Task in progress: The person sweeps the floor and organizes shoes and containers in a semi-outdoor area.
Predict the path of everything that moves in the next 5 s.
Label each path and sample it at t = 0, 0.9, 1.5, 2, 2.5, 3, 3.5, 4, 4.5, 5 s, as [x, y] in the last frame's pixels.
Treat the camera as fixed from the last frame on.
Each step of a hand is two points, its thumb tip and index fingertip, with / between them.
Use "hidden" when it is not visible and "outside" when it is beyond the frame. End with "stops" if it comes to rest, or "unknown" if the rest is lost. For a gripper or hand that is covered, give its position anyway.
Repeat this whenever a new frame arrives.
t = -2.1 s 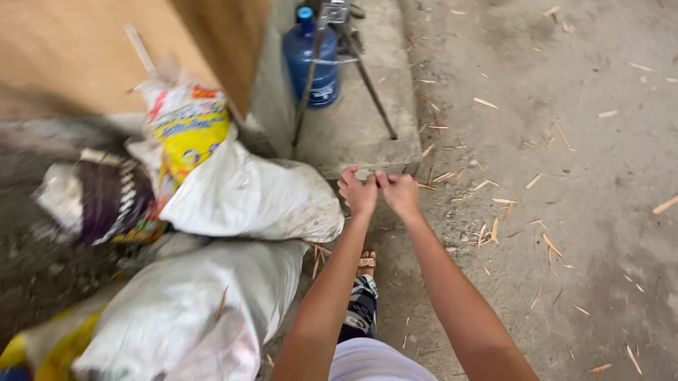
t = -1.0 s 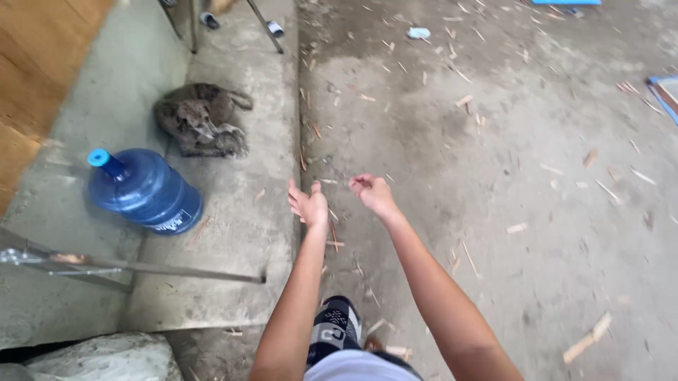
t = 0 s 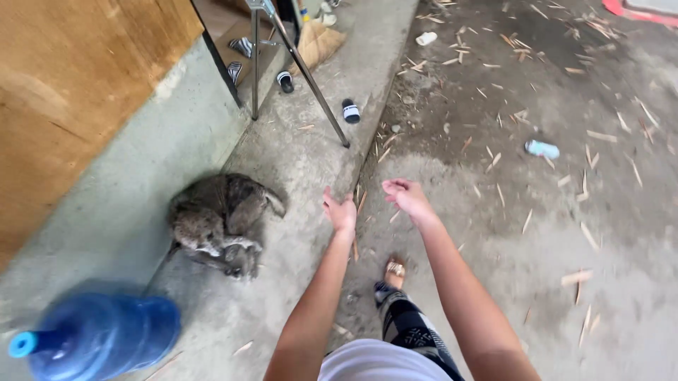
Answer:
straw broom with wooden handle: [309, 26] [309, 26] [309, 26] [309, 26] [284, 117] [212, 97] [205, 126] [191, 129] [202, 123] [223, 92]
brown doormat: [237, 55] [237, 55] [237, 55] [237, 55] [237, 55] [237, 55] [181, 92] [167, 102] [189, 117] [194, 128]
zebra-striped slipper: [233, 72] [233, 72] [233, 72] [233, 72] [233, 72] [233, 72] [233, 72] [159, 114] [193, 151] [193, 179]
zebra-striped slipper: [243, 47] [243, 47] [243, 47] [243, 47] [243, 47] [243, 47] [243, 47] [170, 81] [206, 115] [211, 140]
left hand: [351, 194]/[326, 187] [294, 135]/[280, 138] [270, 108]/[256, 115] [253, 95]/[250, 98] [254, 114]/[254, 119] [232, 114]/[236, 120] [243, 137]/[243, 136] [226, 136]/[226, 132] [254, 135]/[257, 136] [260, 131]/[266, 138]
right hand: [387, 197]/[386, 196] [317, 120]/[317, 127] [275, 72]/[276, 85] [256, 72]/[256, 85] [280, 117]/[279, 118] [242, 93]/[239, 99] [238, 132]/[245, 137] [230, 137]/[233, 135] [256, 122]/[246, 121] [275, 99]/[267, 97]

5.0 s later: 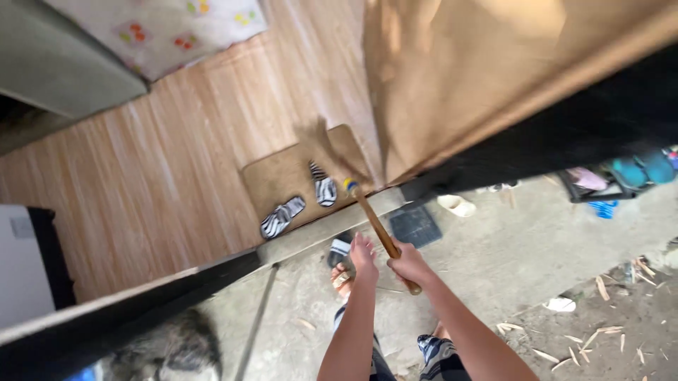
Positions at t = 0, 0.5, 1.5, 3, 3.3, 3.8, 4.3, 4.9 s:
straw broom with wooden handle: [353, 188] [487, 242] [603, 113] [642, 109] [617, 98] [644, 90] [650, 131] [664, 165]
small cream slide sandal: [457, 205] [457, 205] [457, 205] [457, 205] [457, 205] [494, 149] [467, 175] [435, 157]
small white crumpled scrap: [478, 171] [478, 171] hidden hidden hidden hidden [484, 193] [441, 186]
left hand: [358, 234]/[360, 234] [425, 214]/[398, 213] [455, 206]/[453, 210] [519, 208]/[508, 206] [526, 208]/[515, 207] [520, 211]/[511, 209] [506, 219]/[498, 218] [518, 197]/[512, 196]
right hand: [389, 262]/[389, 236] [523, 263]/[509, 259] [615, 186]/[594, 164] [671, 161]/[637, 148] [626, 161]/[600, 145] [648, 142]/[636, 142] [677, 183]/[643, 169] [658, 217]/[643, 208]

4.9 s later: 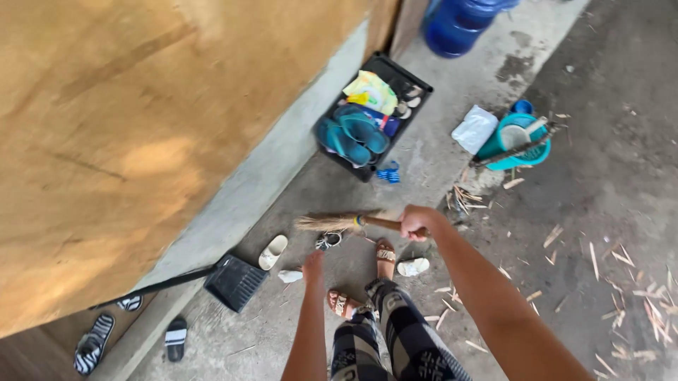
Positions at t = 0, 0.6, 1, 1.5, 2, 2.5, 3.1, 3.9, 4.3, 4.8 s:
straw broom with wooden handle: [362, 220] [465, 139] [513, 59] [512, 68] [514, 67] [480, 123] [430, 169] [557, 54] outside outside
white plastic packet: [475, 129] [475, 129] [475, 129] [475, 129] [427, 158] [431, 157] [378, 202] hidden hidden hidden
crumpled blue wrapper: [389, 174] [389, 174] [389, 174] [389, 174] [389, 174] [458, 96] [427, 128] [390, 165] hidden hidden
left hand: [322, 251]/[322, 248] [370, 177]/[368, 174] [439, 130]/[437, 130] [438, 126]/[434, 127] [429, 136]/[426, 137] [407, 160]/[405, 159] [388, 163]/[388, 161] [455, 70]/[451, 73] outside/[487, 4] outside
right hand: [404, 236]/[397, 229] [474, 172]/[477, 173] [516, 117]/[517, 108] [518, 120]/[521, 114] [507, 116]/[505, 120] [500, 170]/[495, 166] [460, 185]/[463, 186] [550, 50]/[548, 50] [568, 13]/[570, 12] outside

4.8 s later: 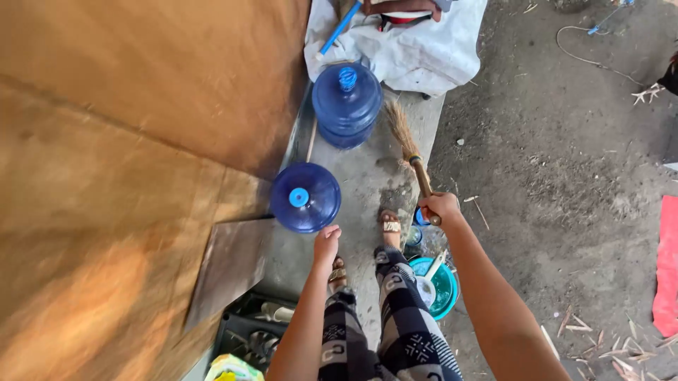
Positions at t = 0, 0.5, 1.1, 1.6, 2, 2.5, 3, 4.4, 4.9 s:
straw broom with wooden handle: [415, 162] [407, 134] [414, 132] [399, 135] [396, 135] [395, 148] [350, 183] [371, 174] [431, 151]
left hand: [337, 229]/[337, 225] [357, 208]/[357, 206] [352, 191]/[352, 189] [342, 198]/[343, 197] [345, 198]/[346, 196] [343, 193]/[344, 192] [347, 191]/[347, 190] [355, 179]/[356, 177] [346, 188]/[347, 187]
right hand: [419, 203]/[420, 201] [419, 186]/[422, 176] [450, 168]/[445, 167] [437, 172]/[431, 166] [420, 177]/[421, 177] [436, 168]/[433, 171] [395, 193]/[387, 196] [408, 204]/[406, 205] [396, 187]/[399, 189]

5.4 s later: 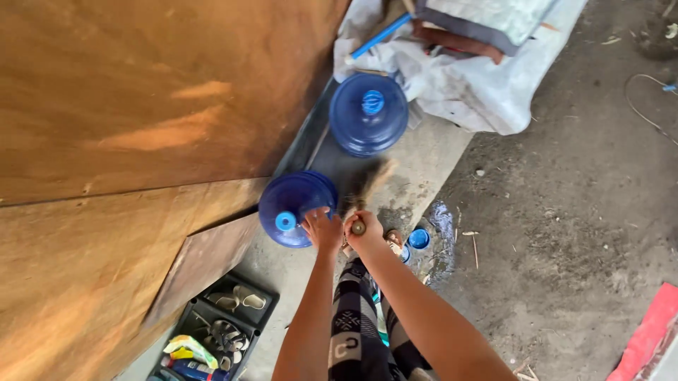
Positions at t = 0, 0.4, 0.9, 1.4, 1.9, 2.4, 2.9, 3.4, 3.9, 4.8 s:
straw broom with wooden handle: [360, 201] [358, 214] [365, 228] [429, 201] [427, 214] [430, 207] [440, 209] [468, 232] [463, 212] [475, 207]
dark blue water jug with plain cap: [297, 208] [307, 215] [301, 226] [331, 218] [352, 217] [350, 207] [380, 217] [384, 235] [403, 210] [442, 183]
left hand: [337, 216]/[328, 211] [307, 221]/[295, 227] [305, 232]/[307, 246] [356, 247]/[349, 252] [379, 262]/[384, 266] [364, 241]/[369, 246] [402, 263]/[394, 269] [403, 287]/[388, 285] [417, 228]/[404, 226] [451, 200]/[447, 177]
right hand: [356, 211]/[357, 213] [344, 227]/[349, 229] [354, 246]/[359, 249] [391, 233]/[398, 235] [397, 238]/[400, 239] [394, 233]/[398, 235] [410, 229]/[415, 230] [432, 254]/[437, 255] [444, 239]/[443, 241] [455, 225]/[459, 228]

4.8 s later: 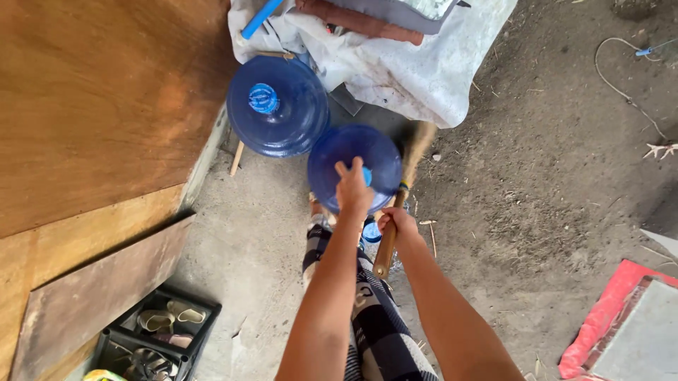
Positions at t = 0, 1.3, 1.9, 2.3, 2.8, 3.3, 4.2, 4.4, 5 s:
straw broom with wooden handle: [404, 188] [277, 216] [277, 190] [249, 218] [200, 174] [223, 167] [218, 228] [229, 184] [181, 159]
left hand: [367, 188]/[360, 162] [285, 259]/[287, 249] [233, 279]/[238, 271] [245, 272]/[249, 263] [227, 229]/[249, 221] [223, 269]/[233, 261] [247, 227]/[255, 222] [254, 215]/[259, 209] [252, 207]/[257, 199]
right hand: [383, 209]/[388, 212] [296, 233]/[300, 237] [282, 218]/[289, 214] [274, 248]/[283, 244] [233, 216]/[234, 219] [250, 200]/[256, 205] [258, 202]/[265, 209] [264, 163]/[269, 170] [244, 156]/[249, 154]

